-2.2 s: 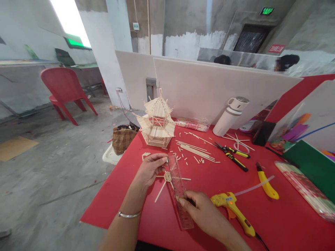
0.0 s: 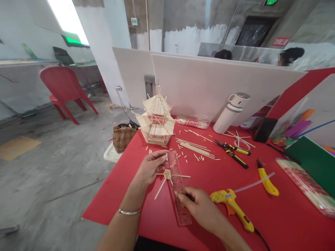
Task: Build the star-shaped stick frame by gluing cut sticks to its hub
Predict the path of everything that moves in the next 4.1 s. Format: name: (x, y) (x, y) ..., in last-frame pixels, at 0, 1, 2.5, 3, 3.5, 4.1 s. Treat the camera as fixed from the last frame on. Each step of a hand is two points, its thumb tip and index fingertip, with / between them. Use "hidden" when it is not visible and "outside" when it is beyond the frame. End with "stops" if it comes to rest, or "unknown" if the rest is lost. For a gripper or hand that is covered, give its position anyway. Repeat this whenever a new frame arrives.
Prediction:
clear plastic ruler: (179, 188) (179, 189) (179, 189) (184, 189) (193, 191) (221, 189)
left hand: (168, 157)/(168, 152) (169, 158)/(169, 153) (160, 155)/(161, 152) (144, 157)/(144, 156) (151, 153)/(152, 153) (180, 153)/(179, 152)
right hand: (179, 194)/(183, 205) (178, 197)/(184, 207) (179, 196)/(186, 207) (184, 197)/(190, 208) (194, 198)/(191, 200) (222, 195)/(215, 197)

